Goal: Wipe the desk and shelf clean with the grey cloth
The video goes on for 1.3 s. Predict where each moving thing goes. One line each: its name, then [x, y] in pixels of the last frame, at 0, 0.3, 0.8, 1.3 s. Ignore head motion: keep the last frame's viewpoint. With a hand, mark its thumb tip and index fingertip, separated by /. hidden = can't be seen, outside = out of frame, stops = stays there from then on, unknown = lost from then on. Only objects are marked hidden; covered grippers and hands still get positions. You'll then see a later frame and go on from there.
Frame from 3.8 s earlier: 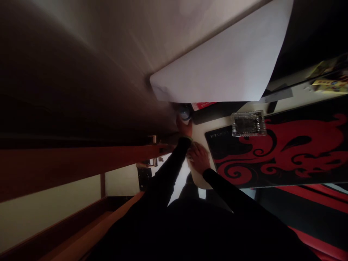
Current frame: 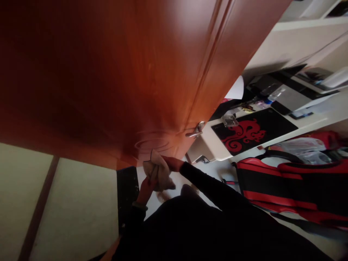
grey cloth: [158, 172] [177, 159] [245, 145] [245, 137]
left hand: [157, 178]/[155, 178] [176, 163]/[175, 160] [233, 132]/[230, 134] [227, 109]/[227, 106]
right hand: [156, 156]/[155, 163] [191, 145]/[183, 146] [251, 139]/[238, 136] [250, 129]/[241, 134]

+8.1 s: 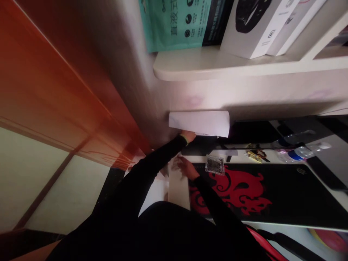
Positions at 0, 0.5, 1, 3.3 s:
grey cloth: [176, 163] [184, 193] [201, 197] [267, 152]
left hand: [195, 134]/[195, 132] [201, 140]/[197, 134] [202, 142]/[199, 137] [188, 116]/[180, 102]
right hand: [178, 162]/[175, 159] [187, 186]/[182, 190] [204, 183]/[195, 190] [289, 118]/[292, 94]

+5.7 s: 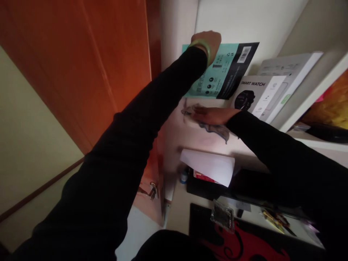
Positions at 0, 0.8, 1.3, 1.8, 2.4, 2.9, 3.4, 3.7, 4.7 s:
grey cloth: [211, 125] [209, 125] [210, 128] [213, 127] [205, 127] [197, 120] [204, 124] stops
teal and black pouch: [222, 70] [220, 77] [215, 78] [217, 72] [214, 79] [218, 83] [213, 75] [213, 75] [227, 82]
white smart watch box and flat white box: [264, 96] [264, 96] [264, 96] [264, 96] [264, 96] [264, 96] [261, 96] [261, 96] [212, 76]
left hand: [213, 27]/[211, 55] [213, 47]/[211, 61] [203, 68]/[210, 64] [203, 58]/[209, 54] [202, 69]/[208, 63] [219, 72]/[228, 62] [246, 94]/[249, 89] [254, 95]/[254, 91] [209, 78]/[198, 81]
right hand: [190, 117]/[188, 115] [186, 116]/[188, 113] [190, 130]/[196, 112] [190, 115]/[198, 113] [183, 118]/[190, 111] [200, 132]/[196, 114] [201, 130]/[199, 118] stops

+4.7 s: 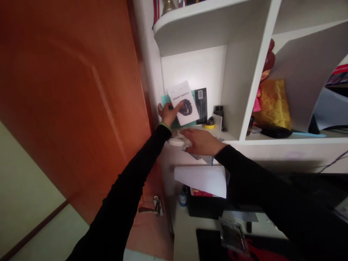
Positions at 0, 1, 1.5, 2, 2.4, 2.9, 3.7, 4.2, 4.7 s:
grey cloth: [186, 141] [206, 139] [213, 148] [221, 152] [212, 143] [192, 153] [221, 153] [214, 145] [219, 150]
teal and black pouch: [196, 106] [191, 88] [193, 92] [193, 98] [195, 98] [194, 101] [191, 107] [193, 109] [200, 108]
white smart watch box and flat white box: [183, 103] [176, 93] [177, 97] [177, 102] [180, 100] [179, 101] [176, 106] [177, 108] [184, 107]
left hand: [182, 104]/[175, 107] [179, 91]/[167, 94] [179, 95]/[170, 97] [178, 97]/[169, 102] [181, 94]/[170, 98] [181, 95]/[169, 99] [177, 99]/[167, 102] [179, 102]/[167, 104] [185, 101]/[177, 102]
right hand: [186, 149]/[180, 136] [180, 134]/[188, 126] [195, 151]/[192, 130] [214, 160]/[203, 133] [183, 140]/[183, 129] [182, 162]/[174, 135] [211, 154]/[206, 133] [211, 153]/[205, 133] [214, 149]/[207, 134]

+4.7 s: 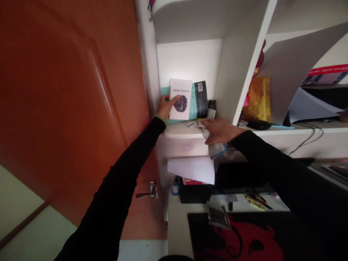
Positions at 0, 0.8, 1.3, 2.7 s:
grey cloth: [211, 141] [210, 131] [221, 145] [211, 134]
white smart watch box and flat white box: [180, 100] [176, 99] [181, 101] [188, 104]
left hand: [181, 93]/[172, 94] [175, 91]/[171, 91] [182, 95]/[172, 96] [191, 117]/[179, 99]
right hand: [207, 141]/[200, 126] [213, 131]/[209, 129] [230, 146]/[218, 139] [216, 140]/[207, 131]

